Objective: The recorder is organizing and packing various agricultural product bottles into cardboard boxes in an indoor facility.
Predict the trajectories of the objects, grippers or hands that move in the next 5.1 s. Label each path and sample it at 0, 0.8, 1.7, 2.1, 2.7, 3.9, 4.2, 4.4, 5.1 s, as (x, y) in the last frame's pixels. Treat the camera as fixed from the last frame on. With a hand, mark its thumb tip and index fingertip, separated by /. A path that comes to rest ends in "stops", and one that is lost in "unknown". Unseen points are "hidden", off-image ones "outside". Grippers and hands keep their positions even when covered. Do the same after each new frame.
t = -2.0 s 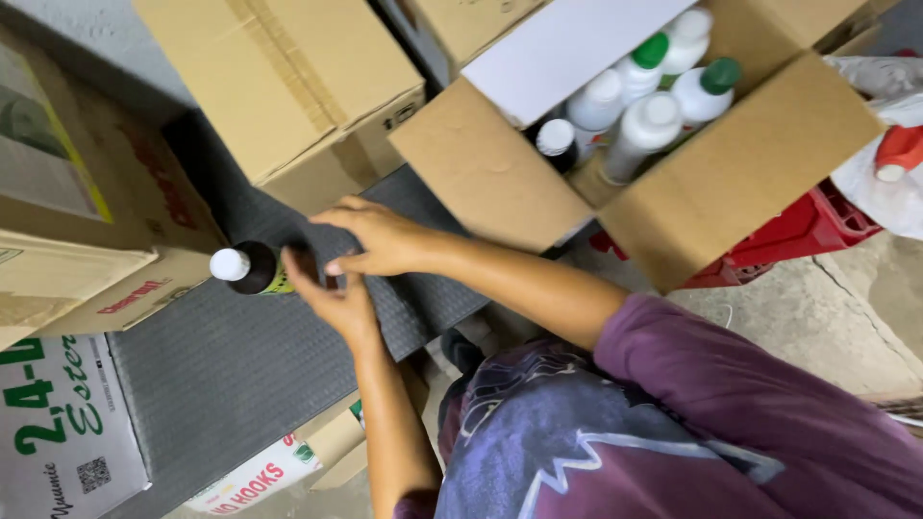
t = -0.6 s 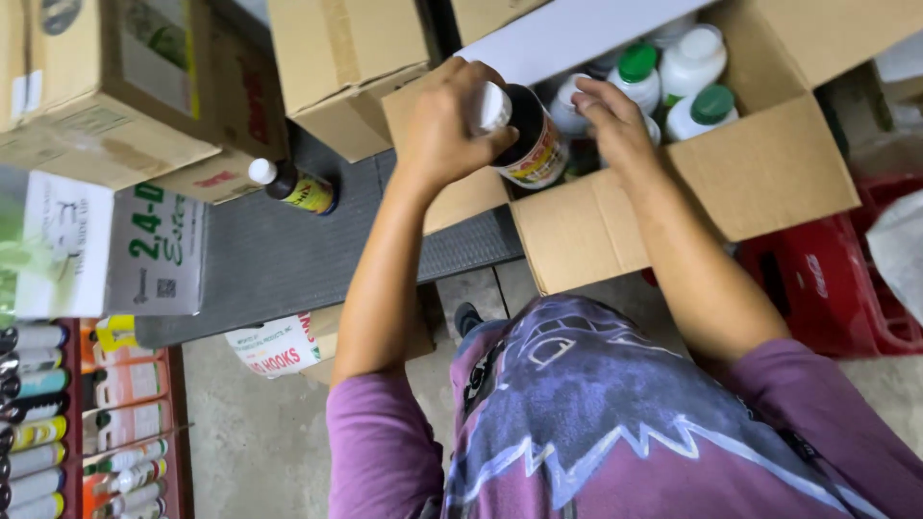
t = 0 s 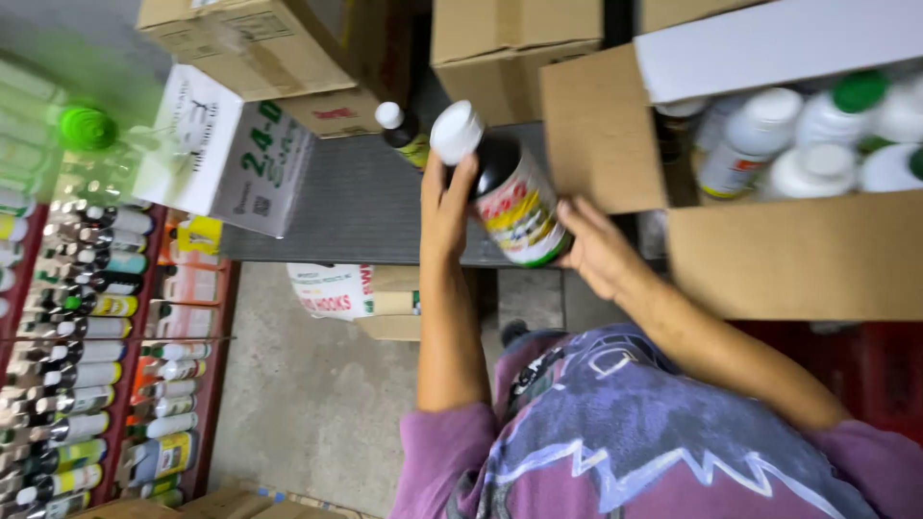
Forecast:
dark bottle with red and yellow label: (505, 195) (430, 212) (415, 176) (416, 170) (405, 165) (402, 148) stops
white bottle with white cap and green label: (810, 172) hidden hidden hidden hidden (880, 154) (883, 159) (878, 159) (784, 112)
left hand: (479, 161)/(465, 124) (423, 200)/(408, 184) (421, 183)/(388, 155) (423, 179)/(392, 150) (416, 168)/(397, 151) (850, 164)/(859, 115) (879, 190)/(880, 125) (869, 186)/(883, 133) (758, 120)/(728, 44)
right hand: (567, 205)/(551, 197) (452, 224)/(450, 228) (424, 190)/(421, 179) (423, 188)/(426, 175) (420, 189)/(426, 180) outside (908, 168)/(903, 142) (920, 165)/(898, 142) (918, 93)/(850, 97)

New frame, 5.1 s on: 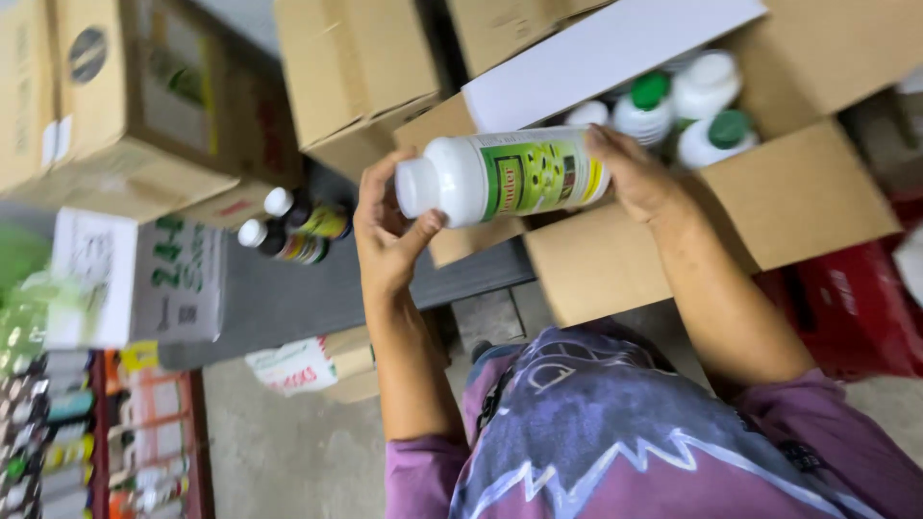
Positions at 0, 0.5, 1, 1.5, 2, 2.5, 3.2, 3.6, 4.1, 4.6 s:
white bottle with white cap and green label: (505, 176) (337, 285) (351, 297) (353, 263) (351, 240) (341, 199) (332, 184) (328, 184) (333, 196) (333, 196)
white bottle with orange and yellow label: (587, 117) (587, 117) (587, 117) (587, 117) (587, 117) (587, 117) (587, 117) (587, 117) (587, 117) (599, 133)
left hand: (447, 215)/(412, 159) (255, 280)/(265, 255) (302, 286)/(295, 281) (333, 267)/(308, 243) (323, 251)/(313, 235) (310, 212)/(305, 191) (301, 200)/(299, 175) (299, 201)/(298, 175) (431, 172)/(430, 149) (608, 151)/(577, 90)
right hand: (602, 128)/(571, 135) (389, 271)/(384, 278) (397, 295)/(398, 301) (388, 276)/(382, 276) (387, 254)/(382, 252) (372, 211)/(369, 210) (360, 196)/(353, 197) (351, 211)/(353, 210) (450, 181)/(451, 146) (629, 142)/(635, 106)

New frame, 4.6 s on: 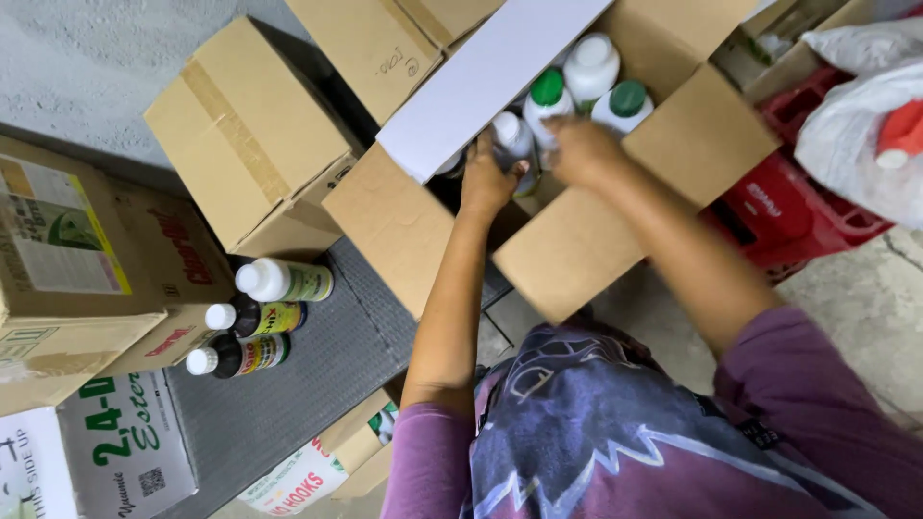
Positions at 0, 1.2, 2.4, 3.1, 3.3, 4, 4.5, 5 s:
white bottle with orange and yellow label: (513, 148) (493, 170) (366, 349) (340, 339) (331, 332) (320, 329) (313, 326) (282, 336)
left hand: (528, 165)/(482, 121) (506, 175)/(464, 143) (318, 360)/(290, 352) (299, 369)/(258, 356) (291, 363)/(250, 350) (282, 357)/(237, 349) (280, 351)/(236, 344) (308, 312)/(253, 304)
right hand: (544, 154)/(537, 121) (547, 192)/(513, 119) (376, 380)/(367, 342) (348, 360)/(350, 348) (338, 355)/(343, 345) (327, 350)/(334, 340) (324, 353)/(333, 333) (332, 328)/(320, 314)

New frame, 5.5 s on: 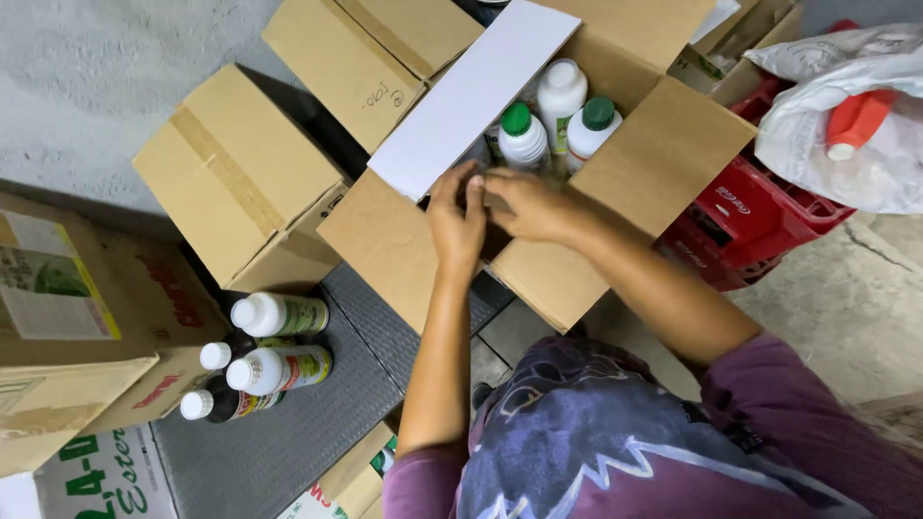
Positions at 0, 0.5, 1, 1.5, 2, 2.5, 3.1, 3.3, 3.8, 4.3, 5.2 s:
ribbed white Karate bottle with bright green cap: (522, 137) (524, 143) (532, 143) (445, 169) (316, 367) (344, 362) (328, 343) (322, 337) (314, 331) (314, 336) (314, 347)
white Trebon bottle with dark green cap: (591, 130) (591, 130) (591, 130) (591, 130) (591, 130) (591, 130) (591, 130) (591, 130) (591, 130) (591, 130) (564, 144)
left hand: (476, 178)/(472, 163) (544, 131)/(498, 118) (552, 130)/(512, 115) (421, 173)/(375, 149) (261, 400)/(209, 388) (299, 375)/(274, 364) (297, 372)/(271, 347) (281, 363)/(260, 340) (273, 356)/(256, 331) (288, 339)/(249, 315) (585, 146)/(582, 108)
right hand: (487, 208)/(479, 182) (562, 115)/(545, 93) (568, 103)/(551, 72) (526, 131)/(509, 139) (402, 374)/(381, 357) (386, 375)/(383, 371) (353, 346)/(350, 349) (343, 340)/(340, 342) (335, 333)/(333, 335) (319, 355)/(313, 353) (608, 147)/(600, 110)

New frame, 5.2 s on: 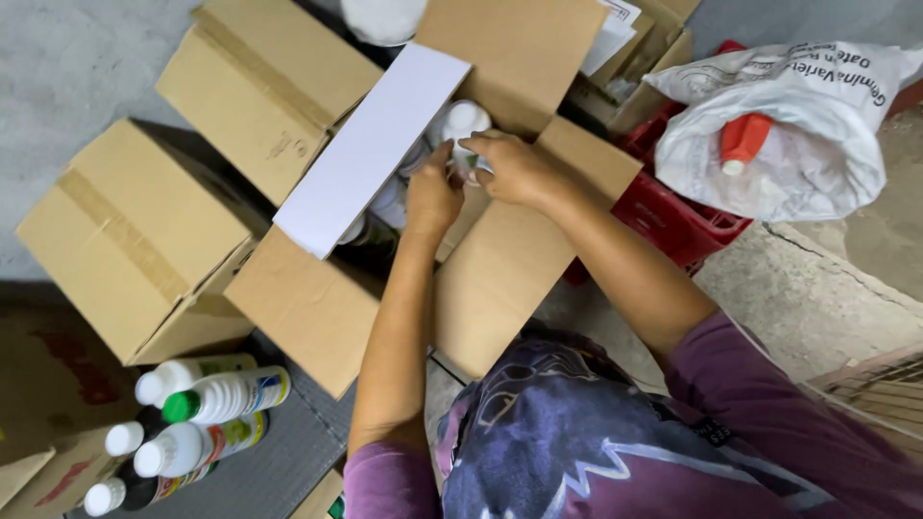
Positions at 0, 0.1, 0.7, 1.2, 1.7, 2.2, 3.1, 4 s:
white Trebon bottle with dark green cap: (469, 163) (468, 172) (454, 200) (419, 183) (308, 319) (310, 502) (269, 500) (246, 482)
left hand: (460, 174)/(450, 139) (472, 181)/(454, 143) (476, 194)/(445, 170) (409, 179)/(379, 153) (226, 357)/(220, 344) outside (280, 510)/outside (277, 488)/(231, 497)
right hand: (476, 173)/(463, 140) (485, 159)/(475, 124) (485, 151)/(465, 132) (450, 222)/(420, 139) (340, 418)/(294, 334) outside/(305, 493) (321, 514)/(301, 489) (321, 496)/(292, 465)

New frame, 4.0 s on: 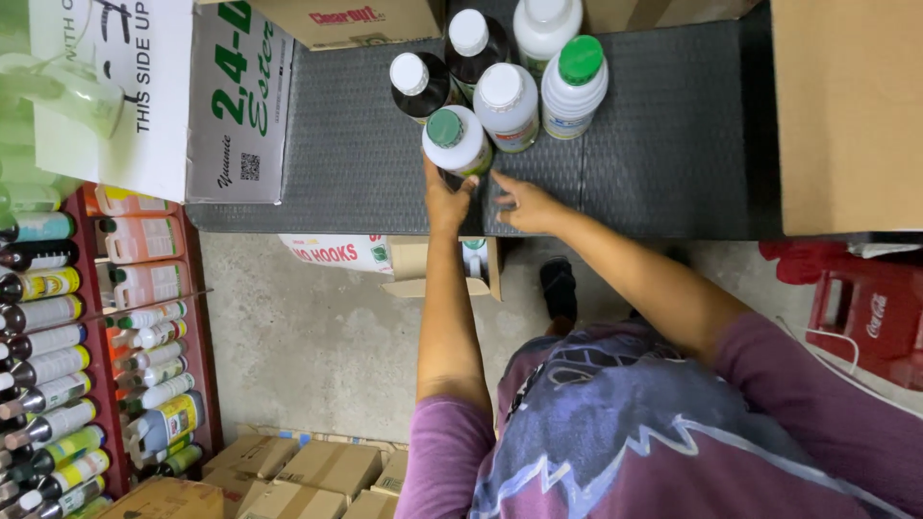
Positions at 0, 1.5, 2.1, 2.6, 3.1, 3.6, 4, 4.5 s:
white Trebon bottle with dark green cap: (456, 141) (445, 107) stops
white bottle with white cap and green label: hidden outside outside outside outside (651, 241) (566, 197) (510, 170)
left hand: (479, 176)/(434, 140) outside outside outside outside (647, 205)/(595, 168) (598, 210)/(530, 150) (545, 192)/(476, 136)
right hand: (498, 219)/(493, 169) outside outside outside outside (648, 299)/(658, 222) (570, 236)/(584, 174) (529, 221)/(522, 188)

